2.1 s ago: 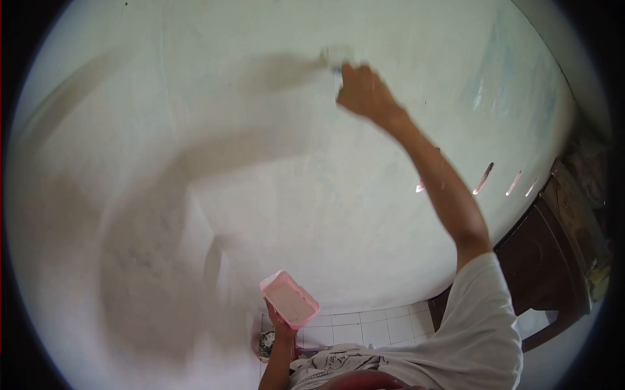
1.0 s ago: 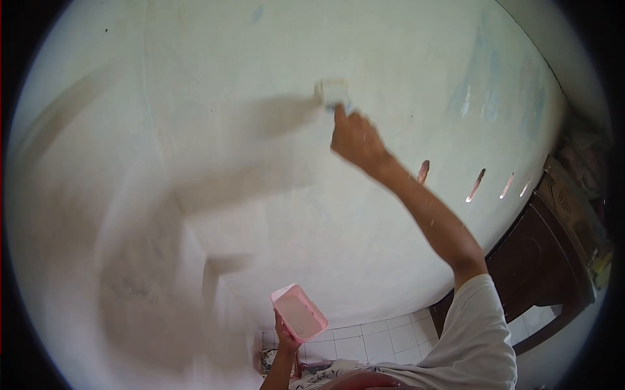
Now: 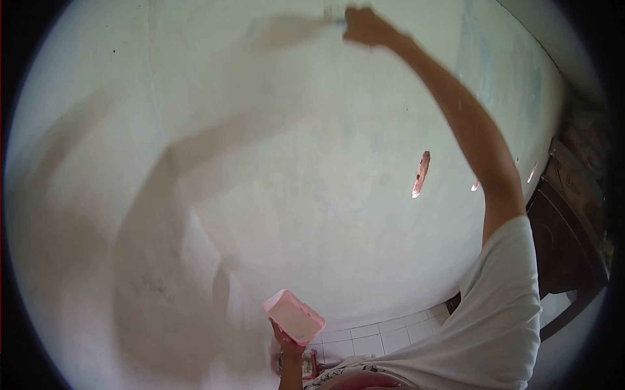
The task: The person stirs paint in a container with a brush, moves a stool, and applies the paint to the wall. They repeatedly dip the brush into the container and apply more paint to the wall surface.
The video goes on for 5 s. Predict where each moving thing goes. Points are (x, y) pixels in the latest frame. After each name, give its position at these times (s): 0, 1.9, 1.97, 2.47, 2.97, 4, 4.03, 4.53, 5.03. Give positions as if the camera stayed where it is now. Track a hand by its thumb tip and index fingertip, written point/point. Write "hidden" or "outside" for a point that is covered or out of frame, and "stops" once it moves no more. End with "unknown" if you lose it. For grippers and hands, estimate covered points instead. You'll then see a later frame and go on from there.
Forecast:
blue-handled paintbrush: (340, 19) hidden (331, 17) (346, 86) (327, 8) (314, 39) (313, 40) (339, 90) (346, 49)

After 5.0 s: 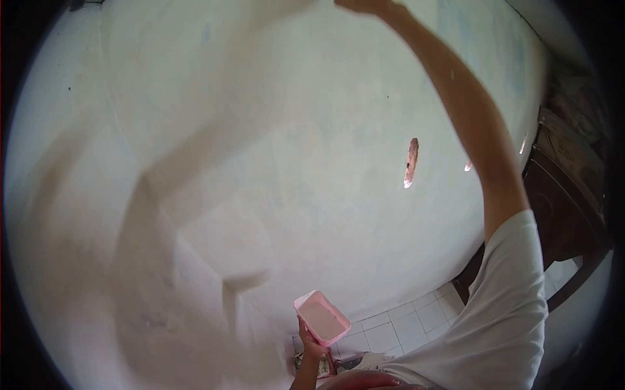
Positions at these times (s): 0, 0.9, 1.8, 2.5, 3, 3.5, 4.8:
pink plastic paint container: (322, 318) (323, 318) (321, 317) (322, 317) (322, 316) (311, 317) (351, 322)
blue-handled paintbrush: (353, 39) outside hidden outside (364, 127) (372, 275) (369, 306)
left hand: (298, 317)/(313, 307) (298, 318)/(313, 307) (298, 319)/(309, 306) (297, 318)/(310, 306) (300, 315)/(315, 305) (306, 314)/(320, 299) (324, 324)/(340, 312)
right hand: (341, 11)/(342, 0) outside outside outside (374, 145)/(369, 131) (383, 285)/(377, 271) (384, 303)/(374, 298)

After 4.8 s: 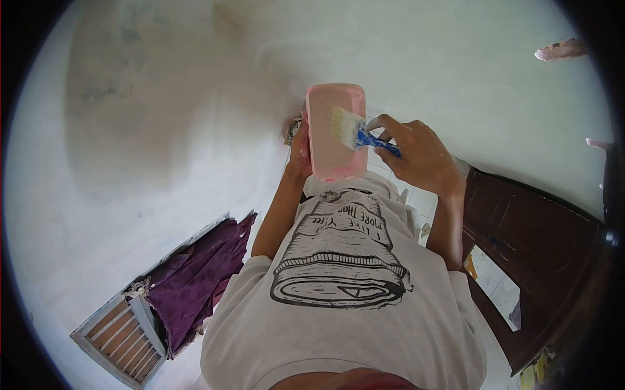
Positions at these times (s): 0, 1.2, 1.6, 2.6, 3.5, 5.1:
pink plastic paint container: (337, 132) (348, 143) (348, 141) (362, 143) (360, 123) hidden
blue-handled paintbrush: (362, 136) (356, 140) (352, 155) (371, 145) (454, 117) hidden
left hand: (303, 114)/(334, 109) (319, 118)/(346, 114) (317, 121)/(342, 118) (334, 123)/(360, 120) (343, 116)/(365, 110) unknown
right hand: (383, 149)/(378, 130) (372, 151)/(365, 144) (363, 163)/(360, 155) (389, 161)/(380, 154) (466, 144)/(459, 121) unknown

